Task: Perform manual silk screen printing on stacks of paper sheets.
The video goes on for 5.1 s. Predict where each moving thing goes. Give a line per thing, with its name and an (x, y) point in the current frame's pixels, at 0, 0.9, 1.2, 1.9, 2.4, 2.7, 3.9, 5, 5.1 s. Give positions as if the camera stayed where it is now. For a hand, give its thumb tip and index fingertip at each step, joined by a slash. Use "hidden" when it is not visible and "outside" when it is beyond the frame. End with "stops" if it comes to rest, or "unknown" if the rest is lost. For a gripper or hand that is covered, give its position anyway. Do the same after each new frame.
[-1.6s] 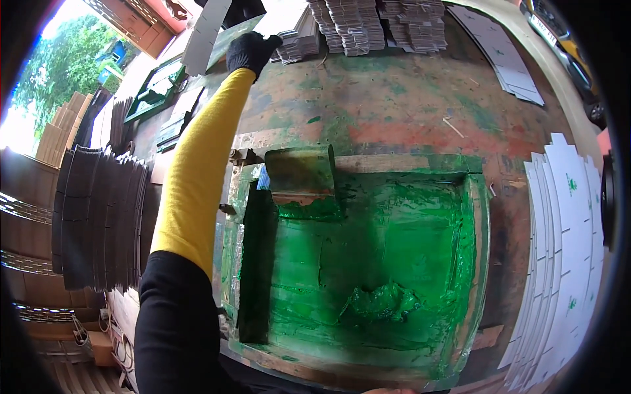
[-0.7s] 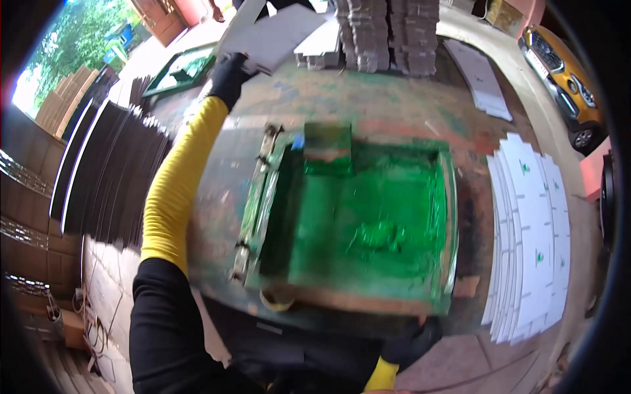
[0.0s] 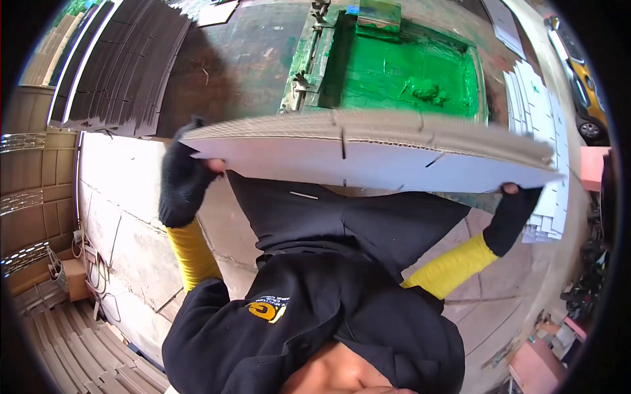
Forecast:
bundle of white slotted cardboard sheets: (365, 156) (347, 153) (348, 158) (357, 156) (353, 167) (386, 161) (457, 253) (461, 94) (449, 89)
wooden silk screen frame with green ink: (406, 71) (406, 71) (406, 71) (406, 71) (406, 71) (406, 71) (406, 81) (392, 6) outside
left hand: (214, 157)/(202, 126) (239, 128)/(243, 116) (226, 134)/(241, 122) (220, 133)/(243, 124) (227, 154)/(211, 108) (342, 169)/(358, 132) (424, 157)/(429, 126) (386, 94)/(382, 69) (385, 92)/(382, 66)
right hand: (522, 182)/(537, 166) (477, 184)/(468, 173) (477, 181)/(468, 177) (476, 185)/(466, 175) (462, 180)/(461, 176) (458, 176)/(460, 180) (517, 308)/(523, 303) (551, 129)/(532, 110) (537, 119)/(517, 106)

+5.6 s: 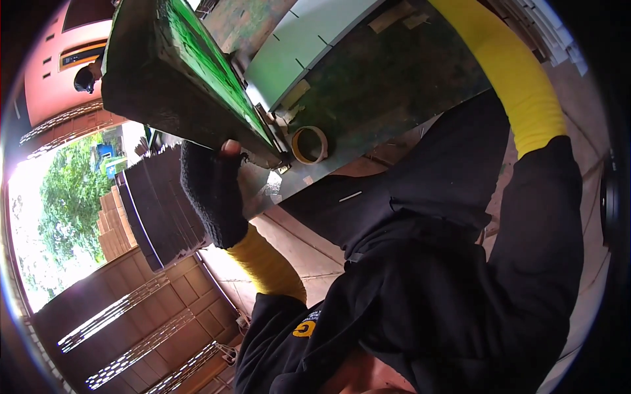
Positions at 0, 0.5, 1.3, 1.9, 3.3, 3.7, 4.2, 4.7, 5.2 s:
bundle of white slotted cardboard sheets: (311, 34) (314, 28) (317, 28) (317, 19) hidden hidden hidden hidden hidden
wooden silk screen frame with green ink: (182, 74) (193, 66) (209, 50) (193, 51) (316, 41) (307, 55) (299, 64) stops
green-stained squeegee: (247, 35) (247, 35) (247, 35) (247, 35) (247, 35) (247, 35) (256, 29) (252, 20) outside
roll of tape: (309, 145) (309, 145) (309, 145) (321, 132) hidden (497, 55) stops
left hand: (232, 140)/(213, 123) (237, 137)/(223, 123) (241, 136)/(226, 119) (236, 139)/(220, 121) (382, 91)/(365, 68) (398, 91)/(373, 60) (402, 91)/(370, 56) (400, 87)/(372, 54) (403, 87)/(376, 53)
right hand: outside outside outside (333, 154)/(332, 132) outside outside (251, 30)/(243, 4) (255, 25)/outside outside

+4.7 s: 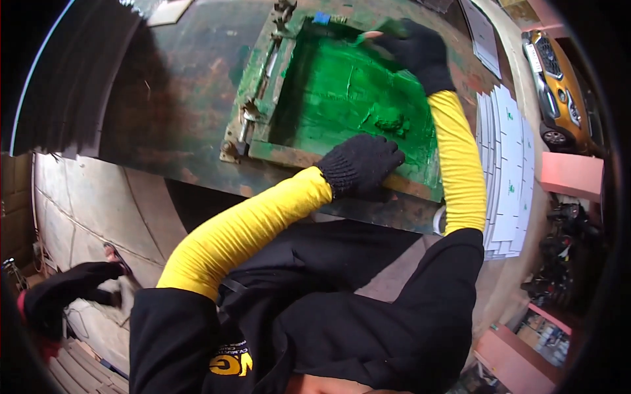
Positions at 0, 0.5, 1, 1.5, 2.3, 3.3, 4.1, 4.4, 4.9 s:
wooden silk screen frame with green ink: (355, 103) (355, 103) (355, 103) (355, 103) (355, 103) (355, 103) (385, 95) (403, 86) (406, 54)
green-stained squeegee: (385, 47) (422, 75) (418, 97) (439, 86) hidden (346, 35) (378, 17) stops
left hand: (391, 196)/(394, 160) (392, 198)/(397, 162) (391, 194)/(397, 162) (391, 196)/(397, 162) (396, 198)/(400, 164) (394, 196)/(395, 164) (402, 193)/(403, 167) (394, 184)/(392, 158) (378, 159)/(371, 143)
right hand: (369, 43)/(393, 33) (412, 80)/(434, 75) (406, 105)/(425, 95) (433, 79)/(441, 79) (303, 45)/(336, 31) (343, 16)/(369, 22) (477, 101)/(472, 96) (414, 106)/(420, 90) (364, 104)/(372, 66)

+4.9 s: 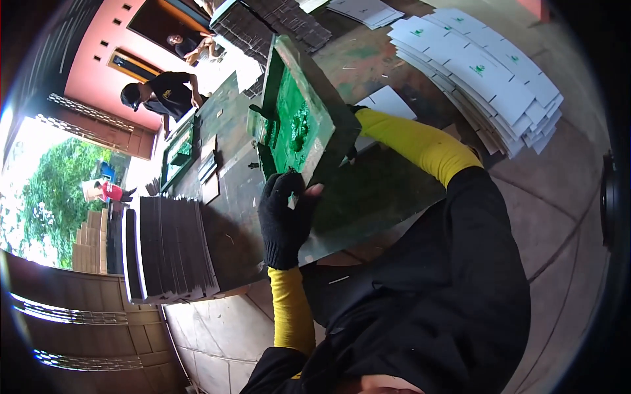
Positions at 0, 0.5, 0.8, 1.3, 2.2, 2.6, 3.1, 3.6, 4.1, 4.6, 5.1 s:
wooden silk screen frame with green ink: (301, 118) (303, 120) (289, 124) (289, 122) (314, 125) (345, 150) (337, 159) stops
green-stained squeegee: (261, 128) (261, 128) (261, 128) (261, 128) (261, 128) (261, 128) (261, 128) (282, 135) (292, 119) (309, 128) (315, 148)
white slotted cardboard sheet: (375, 110) (374, 110) (396, 84) (482, 32) (474, 43) stops
left hand: (318, 188)/(301, 187) (317, 191)/(299, 189) (302, 195)/(283, 190) (298, 198)/(277, 191) (339, 191)/(321, 187) (383, 196)/(373, 182) (397, 192)/(383, 175) (396, 196)/(382, 175) (397, 193)/(384, 173) stops
right hand: (346, 153)/(331, 126) (357, 158)/(325, 127) (369, 134)/(326, 95) (481, 50)/(489, 12) (412, 128)/(408, 118) (425, 120)/(420, 116) (385, 94)/(383, 83) (293, 130)/(285, 105) (326, 106)/(332, 88) (349, 115)/(355, 99) (361, 139)/(371, 120)

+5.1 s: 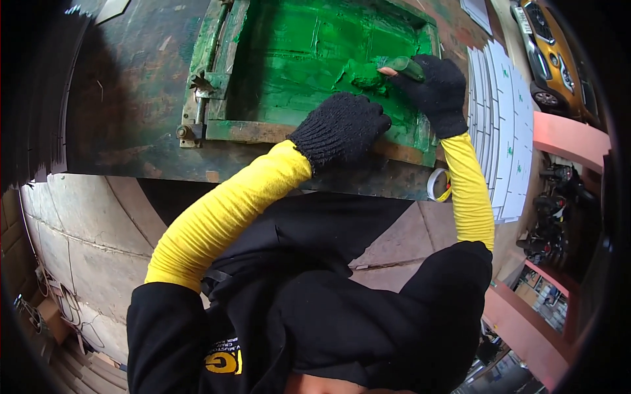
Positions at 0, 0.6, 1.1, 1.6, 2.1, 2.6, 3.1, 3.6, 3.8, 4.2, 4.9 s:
wooden silk screen frame with green ink: (325, 64) (325, 64) (325, 64) (325, 64) (325, 64) (325, 64) (325, 64) (325, 64) (325, 64) (349, 48) outside
green-stained squeegee: (399, 69) (420, 18) (407, 43) (401, 1) outside (191, 48) outside outside stops
left hand: (373, 158)/(378, 123) (376, 162)/(374, 128) (377, 154)/(373, 127) (376, 153)/(373, 129) (380, 162)/(377, 129) (386, 155)/(384, 130) (377, 158)/(373, 132) (379, 160)/(377, 132) (373, 157)/(368, 129) (380, 158)/(385, 135) (291, 105)/(271, 63)
right hand: (386, 76)/(414, 73) (407, 21)/(430, 23) (388, 54)/(414, 47) (386, 11)/(408, 5) (255, 8)/outside (251, 55)/(289, 30) outside outside outside (458, 70)/(450, 69) (343, 92)/(342, 19)

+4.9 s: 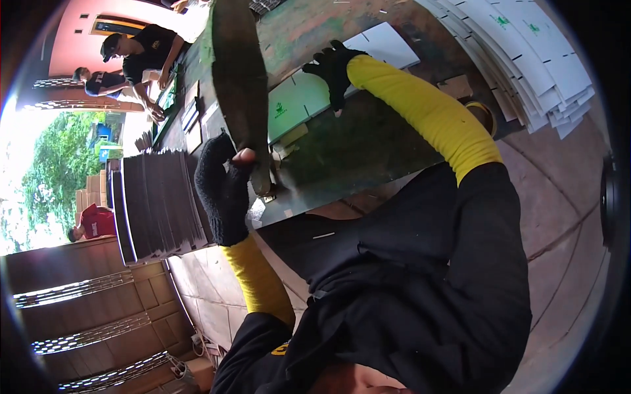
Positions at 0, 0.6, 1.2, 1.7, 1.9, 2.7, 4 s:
wooden silk screen frame with green ink: (240, 79) (231, 82) (223, 80) (229, 80) (220, 85) (260, 62) (324, 95)
white slotted cardboard sheet: (330, 81) (328, 78) (344, 39) outside outside (519, 2) (519, 2)
left hand: (245, 151)/(233, 141) (235, 155)/(221, 148) (224, 162)/(211, 150) (231, 159)/(219, 153) (231, 162)/(219, 157) (260, 151)/(238, 143) (380, 140)/(363, 126)
right hand: (345, 110)/(306, 67) (344, 104)/(305, 64) (341, 81)/(297, 31) unknown

